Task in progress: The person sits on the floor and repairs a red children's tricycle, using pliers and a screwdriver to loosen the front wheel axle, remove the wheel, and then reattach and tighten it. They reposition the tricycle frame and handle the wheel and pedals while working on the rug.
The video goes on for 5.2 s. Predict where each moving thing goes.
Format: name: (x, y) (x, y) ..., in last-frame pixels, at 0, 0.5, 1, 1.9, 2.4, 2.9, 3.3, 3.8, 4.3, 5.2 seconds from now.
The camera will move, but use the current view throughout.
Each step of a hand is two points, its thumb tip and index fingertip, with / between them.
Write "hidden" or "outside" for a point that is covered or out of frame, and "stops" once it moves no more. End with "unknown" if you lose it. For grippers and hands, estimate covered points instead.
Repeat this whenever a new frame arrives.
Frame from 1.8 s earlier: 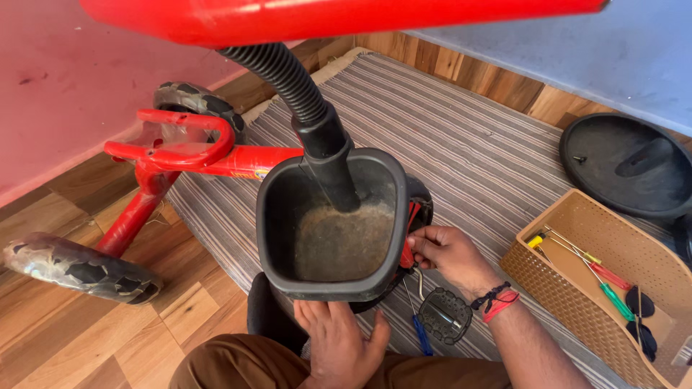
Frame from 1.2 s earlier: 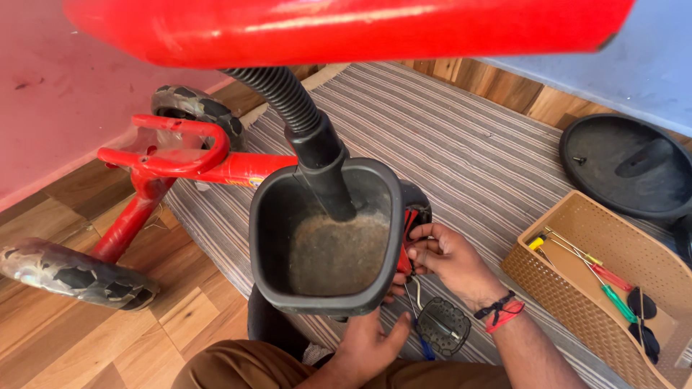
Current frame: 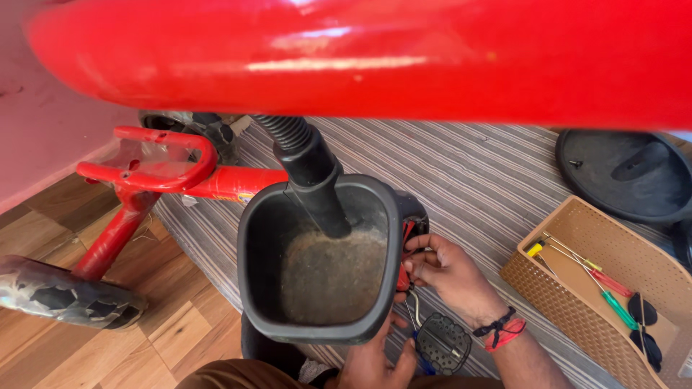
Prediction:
red children's tricycle: (316, 242) (320, 239) (316, 238) (321, 235) (323, 236) stops
left hand: (409, 346)/(396, 297) (407, 337)/(398, 314) (418, 351)/(387, 280) (418, 354)/(411, 335) (417, 358)/(398, 293) (421, 360)/(415, 346) (421, 359)/(415, 342) (423, 365)/(395, 287) (422, 367)/(392, 284) (423, 359)/(416, 345)
right hand: (413, 267)/(407, 250) (417, 261)/(410, 250) (415, 261)/(411, 251) (417, 260)/(415, 245) (418, 261)/(415, 244) (420, 261)/(420, 243) (420, 258)/(420, 246) (418, 259)/(419, 242) (416, 261)/(415, 244) (419, 259)/(417, 250)

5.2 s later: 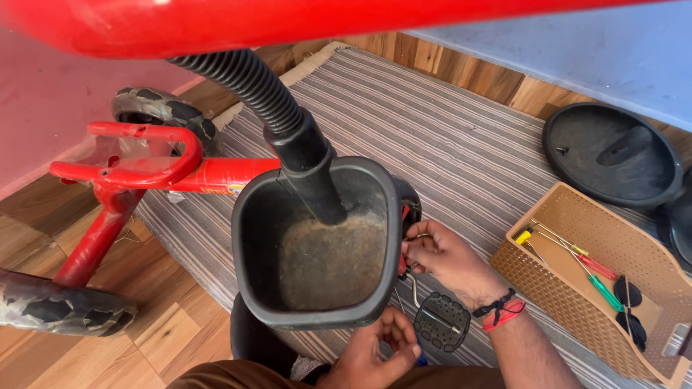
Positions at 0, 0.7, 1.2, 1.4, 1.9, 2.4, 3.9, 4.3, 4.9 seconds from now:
red and black pliers: hidden hidden hidden hidden hidden hidden (284, 279) (299, 276) (253, 300)
left hand: (416, 351)/(409, 337) (398, 316)/(395, 314) (400, 317)/(399, 315) (393, 292)/(392, 276) (388, 289)/(389, 274) (389, 275)/(393, 261) (258, 285)/(258, 264) (276, 277)/(277, 267) (192, 299)/(196, 297)
right hand: (409, 249)/(406, 239) (404, 250)/(402, 237) (404, 251)/(400, 239) (404, 254)/(401, 243) (407, 252)/(399, 241) (405, 252)/(402, 240) (274, 340)/(287, 295) (290, 298)/(307, 277) (253, 322)/(269, 283)

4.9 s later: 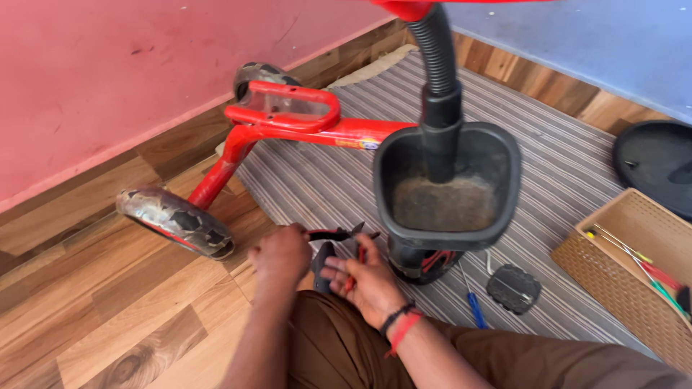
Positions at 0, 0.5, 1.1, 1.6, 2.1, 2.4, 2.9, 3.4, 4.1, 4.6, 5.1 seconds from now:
red children's tricycle: (435, 182) (435, 182) (435, 182) (435, 182) (435, 182) (435, 182) (435, 182) (402, 187) stops
red and black pliers: (348, 246) (384, 292) (556, 295) (583, 230) (561, 215) (555, 224) (579, 191) (538, 190) (535, 193) (532, 199) (543, 215)
left hand: (307, 234)/(305, 235) (388, 301)/(382, 320) (545, 260)/(578, 304) (555, 281)/(544, 286) (546, 204)/(518, 168) (542, 194)/(544, 183) (516, 252)/(506, 250) (458, 236)/(469, 251) stops
right hand: (346, 264)/(356, 238) (413, 349)/(402, 335) outside/(566, 309) (666, 178)/(637, 181) outside/(661, 187) (638, 202)/(628, 185) (627, 161)/(607, 136) (572, 188)/(552, 155) (566, 209)/(539, 182) (553, 224)/(522, 203) (582, 224)/(550, 205)

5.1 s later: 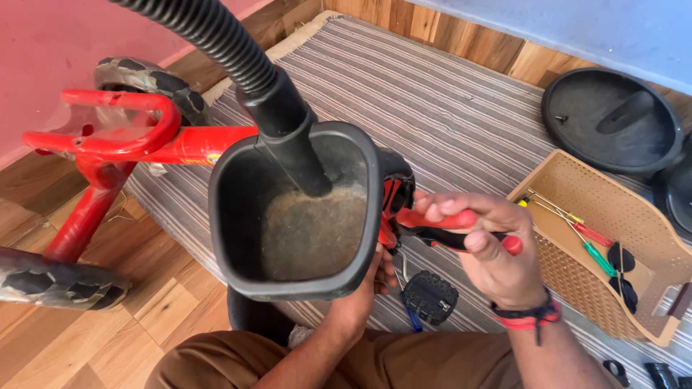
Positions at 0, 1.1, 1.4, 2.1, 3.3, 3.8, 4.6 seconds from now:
red children's tricycle: (294, 201) (290, 198) (289, 196) (292, 198) (280, 202) (277, 203) (280, 209)
red and black pliers: (435, 228) (435, 250) (434, 254) (439, 253) (430, 255) (412, 251) (418, 256)
right hand: (474, 239)/(444, 213) (452, 276)/(438, 257) (452, 285)/(431, 267) (462, 280)/(435, 253) (446, 279)/(429, 257) (417, 272)/(397, 242) (434, 288)/(403, 245)

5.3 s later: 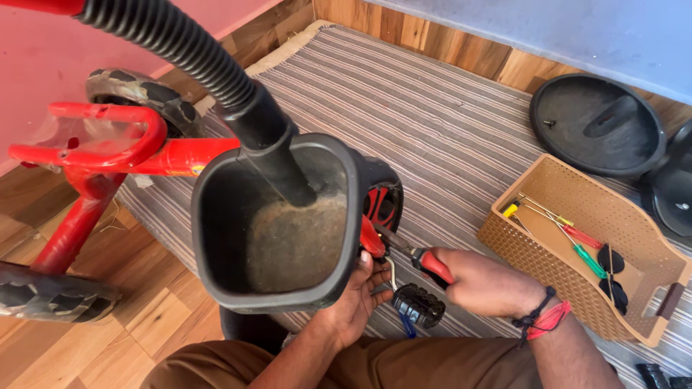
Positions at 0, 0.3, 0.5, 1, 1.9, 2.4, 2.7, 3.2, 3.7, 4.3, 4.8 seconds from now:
red and black pliers: (426, 260) (419, 261) (416, 261) (418, 263) (414, 257) (413, 258) (447, 246) (480, 264) stops
right hand: (452, 290)/(429, 272) (438, 290)/(420, 272) (436, 294)/(404, 256) (431, 293)/(409, 247) (426, 270)/(404, 248) (419, 276)/(400, 247) (439, 265)/(434, 251) (390, 233)/(383, 233) (389, 227)/(378, 229) (386, 232)/(376, 234) (386, 233)/(377, 231)

